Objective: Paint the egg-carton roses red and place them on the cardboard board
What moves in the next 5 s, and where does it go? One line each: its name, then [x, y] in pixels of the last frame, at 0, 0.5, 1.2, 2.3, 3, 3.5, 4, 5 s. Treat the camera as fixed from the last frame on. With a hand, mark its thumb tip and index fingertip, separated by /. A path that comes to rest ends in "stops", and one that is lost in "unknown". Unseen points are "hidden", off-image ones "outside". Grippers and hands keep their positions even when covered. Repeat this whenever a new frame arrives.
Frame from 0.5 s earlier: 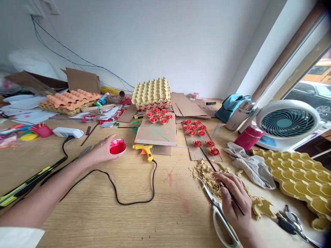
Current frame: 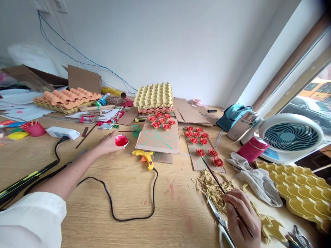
thin dark paintbrush: [228, 198] [222, 191] [199, 201] hidden [249, 216] [244, 216] [242, 218] [242, 218]
trimmed yellow egg-carton cup: hidden hidden [254, 210] [254, 210] [254, 210] [254, 210] [254, 210] [196, 244]
left hand: [123, 142]/[121, 137] [121, 138]/[117, 133] [189, 213]/[187, 208] [193, 241]/[186, 235] [188, 238]/[185, 236] [185, 235]/[184, 236] [185, 237]/[187, 242] outside/[191, 220]
right hand: [228, 204]/[221, 201] [225, 206]/[217, 195] [199, 237]/[189, 228] unknown

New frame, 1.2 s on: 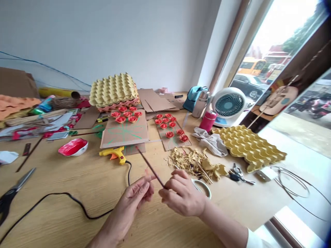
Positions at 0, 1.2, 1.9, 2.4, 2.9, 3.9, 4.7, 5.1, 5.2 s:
thin dark paintbrush: [153, 171] hidden [202, 170] [199, 171] stops
trimmed yellow egg-carton cup: [207, 165] [207, 165] [207, 165] [207, 165] [207, 165] [168, 204] [152, 183] [142, 179] [140, 177]
ragged yellow egg-carton cup: [220, 171] [220, 171] [220, 171] [220, 171] [220, 171] [220, 171] [216, 164] [161, 173] [159, 172]
left hand: [152, 184]/[156, 182] [163, 203]/[160, 202] [161, 204]/[160, 204] [159, 203]/[160, 204] [160, 204]/[162, 207] [165, 214]/[163, 190] [149, 189]/[149, 177] [139, 184]/[139, 173] [138, 183]/[137, 172]

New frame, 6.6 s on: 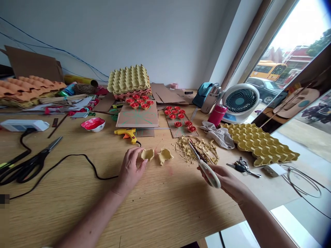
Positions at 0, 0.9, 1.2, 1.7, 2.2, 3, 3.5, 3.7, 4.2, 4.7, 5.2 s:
white-handled scissors: [204, 167] [193, 147] [190, 141] [190, 139] [195, 139] [191, 141] [189, 143] [189, 145] [194, 145] [194, 144] [191, 144]
ragged yellow egg-carton cup: [165, 156] [166, 155] [167, 153] [165, 154] [172, 152] [174, 163] [172, 156] [173, 156] [173, 155] [166, 157] [172, 165]
left hand: [144, 157]/[145, 149] [156, 163]/[162, 161] [158, 159]/[164, 161] [164, 161]/[166, 156] [160, 156]/[167, 157] [167, 165]/[174, 161] [169, 161]/[173, 165] [171, 164]/[177, 166] [173, 159]/[169, 149] [165, 148]/[165, 150] [169, 152]/[171, 160]

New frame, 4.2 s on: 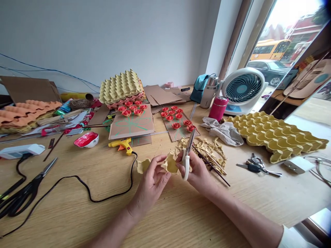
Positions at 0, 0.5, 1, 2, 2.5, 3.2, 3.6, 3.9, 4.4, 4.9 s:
white-handled scissors: [188, 156] [186, 158] [182, 157] [177, 172] stops
ragged yellow egg-carton cup: [171, 164] [162, 168] [170, 177] [163, 163] [164, 164] [165, 167] [165, 167] [163, 167] [167, 170] [165, 170]
left hand: [170, 170]/[166, 157] [159, 159]/[162, 160] [164, 164]/[170, 170] [160, 159]/[160, 155] [160, 161]/[161, 158] [166, 164]/[162, 162] [160, 161]/[161, 160] [159, 160]/[160, 159] [163, 164]/[163, 164] [161, 162]/[161, 164]
right hand: [175, 163]/[179, 162] [174, 165]/[178, 164] [172, 168]/[175, 166] [172, 180]/[178, 176] [172, 177]/[181, 177] stops

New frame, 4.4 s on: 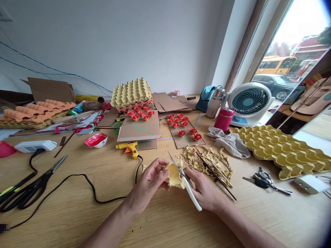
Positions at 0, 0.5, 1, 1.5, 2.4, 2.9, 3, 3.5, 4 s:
ragged yellow egg-carton cup: [174, 176] [173, 175] [174, 177] [169, 171] [166, 167] [169, 172] stops
left hand: [173, 169]/[170, 170] [170, 167]/[168, 169] [172, 168]/[170, 170] [166, 163]/[170, 168] [166, 166]/[166, 167] [169, 171]/[167, 172] [169, 170]/[167, 170] stops

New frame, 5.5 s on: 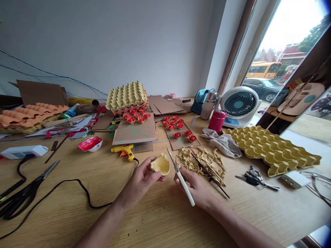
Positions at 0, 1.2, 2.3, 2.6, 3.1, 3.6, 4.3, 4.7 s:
white-handled scissors: [180, 177] [179, 182] [177, 181] [175, 180] [179, 179] [178, 181] stops
ragged yellow egg-carton cup: [161, 165] [164, 173] [163, 173] [164, 174] [161, 164] [160, 169] [163, 176] [162, 174]
left hand: [166, 171]/[163, 162] [166, 175]/[165, 178] [162, 169]/[165, 171] [162, 169]/[165, 171] [161, 169]/[161, 166] [159, 165]/[164, 169] [164, 170]/[168, 177] [161, 167]/[165, 174]
right hand: [172, 181]/[180, 186] [173, 187]/[183, 185] [168, 187]/[183, 187] [168, 186]/[182, 187] [171, 185]/[179, 188] [171, 187]/[176, 188] stops

